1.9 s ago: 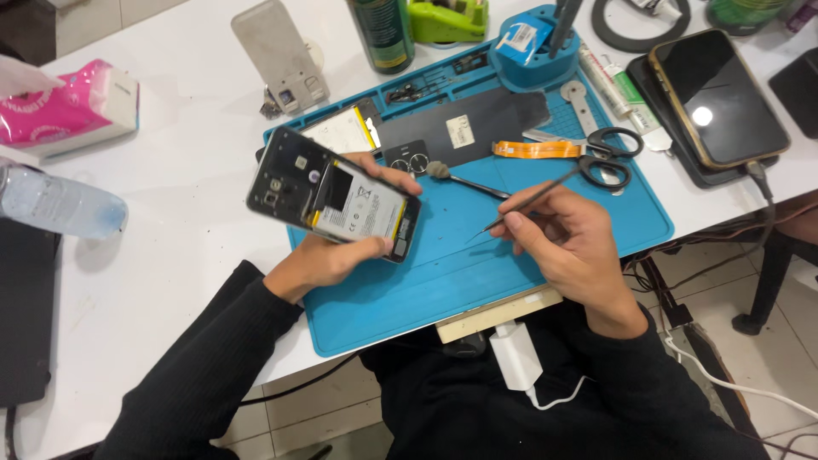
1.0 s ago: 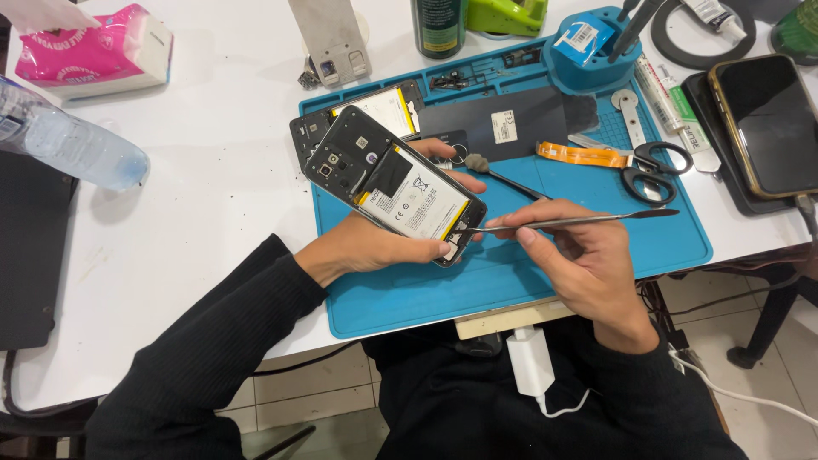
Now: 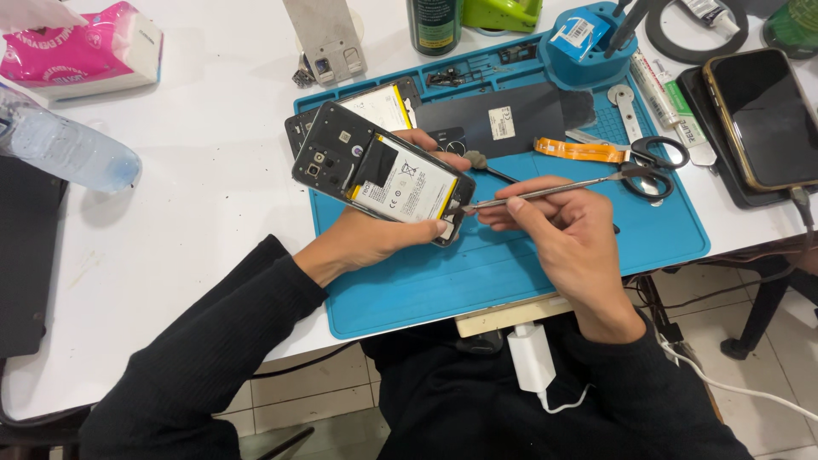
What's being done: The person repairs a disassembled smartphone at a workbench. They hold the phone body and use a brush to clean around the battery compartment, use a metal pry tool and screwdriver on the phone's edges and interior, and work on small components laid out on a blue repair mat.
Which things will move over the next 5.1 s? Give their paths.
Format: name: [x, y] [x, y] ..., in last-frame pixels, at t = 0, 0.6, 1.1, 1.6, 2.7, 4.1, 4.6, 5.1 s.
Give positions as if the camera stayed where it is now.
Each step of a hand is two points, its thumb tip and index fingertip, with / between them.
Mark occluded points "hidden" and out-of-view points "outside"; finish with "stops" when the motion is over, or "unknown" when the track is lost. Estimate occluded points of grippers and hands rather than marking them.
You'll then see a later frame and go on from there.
opened smartphone with pale green frame: [383, 175] [370, 202] [357, 206] [354, 118] [355, 82] [322, 56] [330, 60] [333, 65]
metal pry tool: [559, 189] [559, 209] [556, 206] [561, 102] [529, 78] [580, 123] [583, 151] [551, 204]
left hand: [439, 226]/[435, 148] [434, 249]/[426, 172] [427, 265]/[451, 156] [438, 179]/[465, 93] [433, 153]/[462, 69] [414, 128]/[422, 32] [423, 129]/[429, 37] [434, 124]/[428, 28]
right hand: [513, 200]/[499, 193] [518, 214]/[503, 204] [498, 228]/[476, 225] [500, 132]/[479, 133] [484, 113]/[465, 107] [515, 131]/[509, 123] [509, 148]/[504, 138] [489, 168]/[493, 143]

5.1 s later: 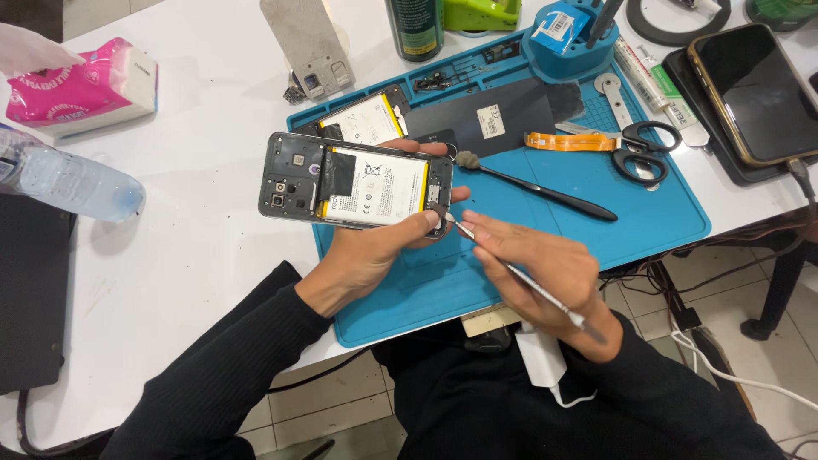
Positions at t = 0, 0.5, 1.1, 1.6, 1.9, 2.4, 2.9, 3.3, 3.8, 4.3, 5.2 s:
opened smartphone with pale green frame: [355, 183] [373, 192] [409, 213] [422, 212] [428, 222] [446, 236] [431, 232] [430, 238] [436, 304] [445, 305] [477, 335]
metal pry tool: [521, 275] [526, 289] [623, 229] [615, 224] [614, 233] [620, 243] [601, 226] [621, 237] [539, 288] [529, 271] [562, 277]
left hand: [433, 218]/[421, 146] [448, 223]/[435, 152] [483, 263]/[480, 182] [496, 265]/[497, 190] [498, 274]/[499, 199] [513, 282]/[515, 214] [497, 268]/[493, 210] [496, 271]/[491, 208] [502, 306]/[495, 247] [496, 296]/[484, 238] [533, 318]/[522, 259]
right hand: [476, 248]/[476, 233] [488, 257]/[492, 243] [570, 234]/[553, 227] [571, 229]/[550, 228] [575, 235]/[553, 236] [581, 245]/[562, 247] [568, 226]/[548, 234] [587, 231]/[567, 237] [503, 290]/[498, 271] [495, 283]/[492, 271] [519, 301]/[525, 297]

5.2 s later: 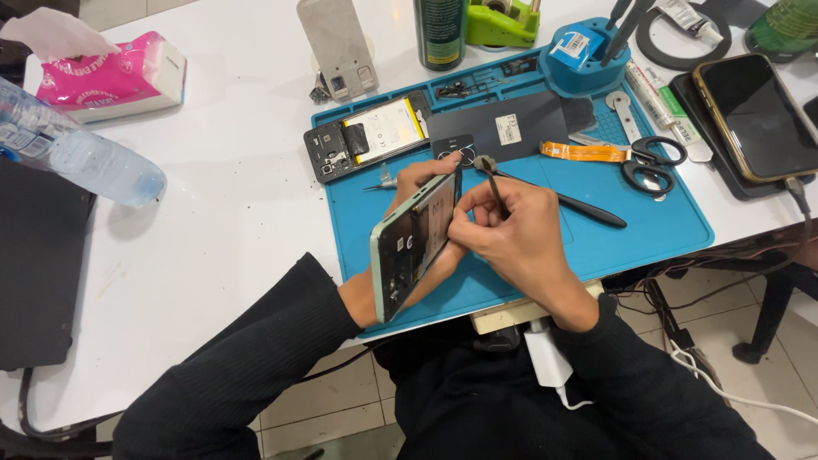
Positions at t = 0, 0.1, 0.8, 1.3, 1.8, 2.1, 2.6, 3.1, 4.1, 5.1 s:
opened smartphone with pale green frame: [414, 240] [414, 243] [392, 222] [349, 157] [356, 154] [333, 31] outside outside outside outside
metal pry tool: [497, 198] [498, 198] [522, 218] [503, 220] [501, 210] [517, 105] [581, 25] outside outside outside
left hand: [468, 232]/[453, 165] [469, 234]/[451, 169] [442, 227]/[436, 166] [420, 182]/[405, 121] [405, 176]/[424, 127] [391, 55]/outside outside outside outside outside
right hand: [458, 220]/[465, 217] [459, 224]/[467, 220] [493, 246]/[496, 228] [502, 233]/[498, 218] [498, 217]/[499, 207] [505, 119]/[509, 101] [568, 37]/outside outside outside outside

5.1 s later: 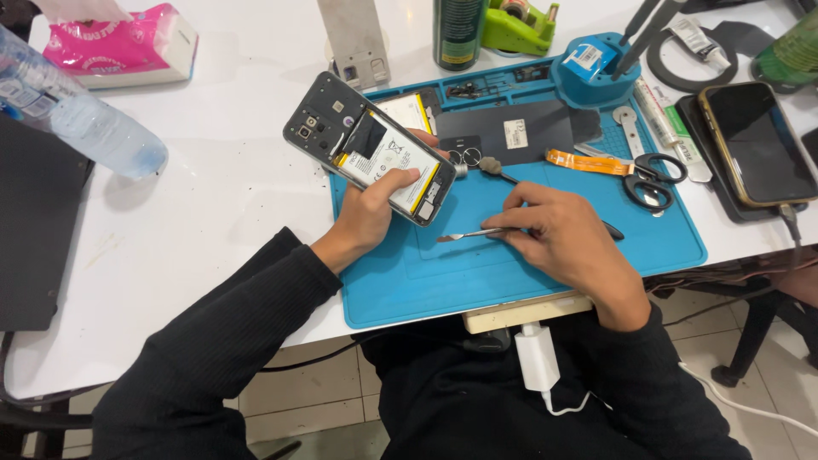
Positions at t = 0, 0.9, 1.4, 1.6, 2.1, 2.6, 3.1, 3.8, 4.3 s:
opened smartphone with pale green frame: [369, 148] [337, 158] [320, 161] [317, 159] [309, 163] [306, 162] [311, 163] [310, 159] [308, 155]
metal pry tool: [501, 230] [479, 242] [474, 230] [470, 234] [450, 230] [449, 229] [444, 230] [439, 246] [423, 273]
left hand: [410, 175]/[431, 140] [379, 181]/[401, 149] [362, 182]/[384, 150] [359, 181]/[382, 148] [348, 186]/[371, 154] [346, 183]/[369, 151] [351, 182]/[373, 150] [348, 175]/[373, 145] [347, 170]/[373, 141]
right hand: [500, 239]/[485, 223] [488, 258]/[470, 236] [469, 244]/[463, 225] [466, 249]/[462, 230] [437, 239]/[439, 229] [440, 241]/[440, 226] [438, 240]/[445, 232] [439, 259]/[444, 245] [429, 286]/[432, 273]

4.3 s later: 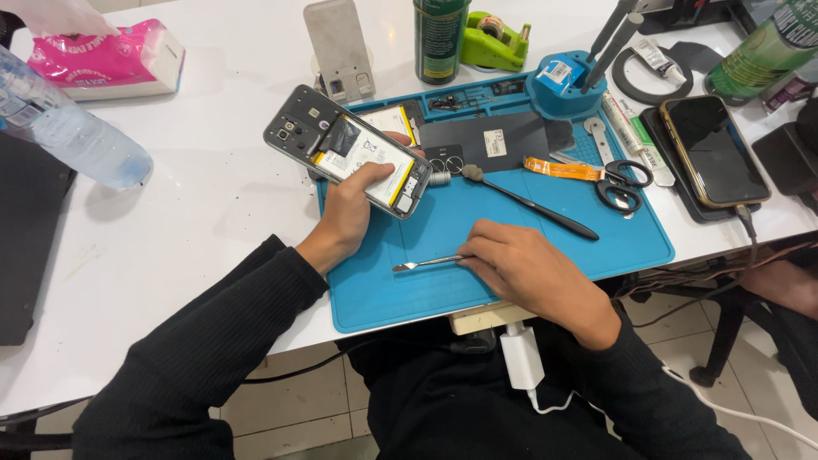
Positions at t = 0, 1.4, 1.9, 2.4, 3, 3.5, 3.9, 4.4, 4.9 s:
opened smartphone with pale green frame: [348, 151] [280, 116] [406, 178] [464, 185] [454, 165] [441, 89] [374, 34] outside [322, 32]
metal pry tool: [458, 258] [368, 285] [550, 220] [556, 144] [513, 96] [592, 29] outside outside outside
silver precision screwdriver: [438, 178] [438, 178] [438, 178] [438, 178] [438, 178] [438, 178] [438, 178] [438, 178] [428, 47]
left hand: [385, 165]/[407, 138] [323, 119]/[337, 83] [449, 237]/[431, 138] [430, 178]/[440, 149] [404, 203]/[414, 134] [440, 106]/[407, 22] [387, 30]/[410, 11] outside outside/[356, 1]
right hand: [463, 270]/[466, 258] [377, 283]/[382, 274] [459, 255]/[486, 147] [514, 234]/[507, 158] [508, 199]/[490, 128] [489, 159]/[515, 76] [522, 115]/[525, 71] [596, 87]/[588, 67] [442, 141]/[442, 101]

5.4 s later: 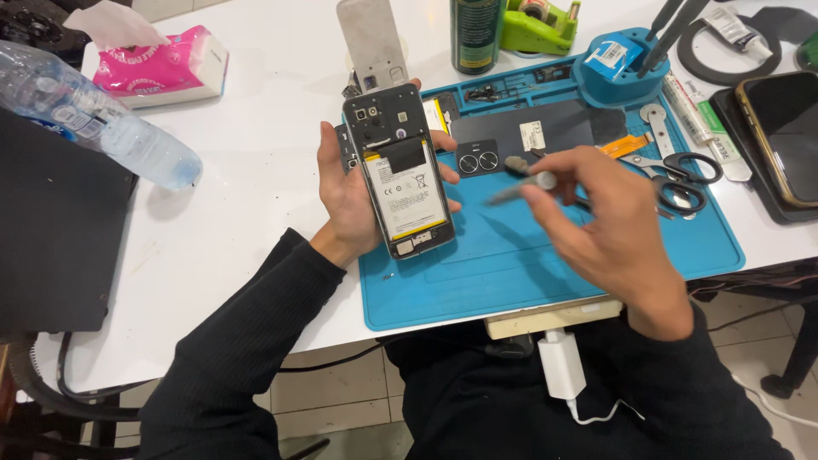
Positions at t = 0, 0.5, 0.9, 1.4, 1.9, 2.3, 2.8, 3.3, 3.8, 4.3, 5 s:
opened smartphone with pale green frame: [397, 171] [430, 189] [446, 203] [442, 207] [442, 208] [443, 212] [461, 256] [472, 262] [488, 255] [484, 248] [489, 248]
silver precision screwdriver: [527, 189] [587, 200] [555, 211] [554, 212] [547, 202] [547, 194] [554, 207] [552, 218] [543, 222] [538, 220] [534, 223]
left hand: [318, 129]/[412, 85] [441, 192]/[454, 110] [459, 192]/[483, 156] [452, 200]/[482, 173] [453, 201]/[484, 176] [453, 208]/[484, 166] [470, 211]/[487, 197] [483, 224]/[494, 174] [486, 218]/[499, 164] [482, 208]/[498, 160] [484, 191]/[503, 160]
right hand: [528, 192]/[538, 171] [569, 185]/[592, 183] [548, 196]/[551, 176] [538, 207]/[544, 185] [536, 191]/[540, 176] [535, 183]/[537, 173] [539, 197]/[554, 188] [552, 224]/[565, 196] [578, 221]/[589, 190] [572, 227]/[585, 184] [574, 226]/[572, 207]

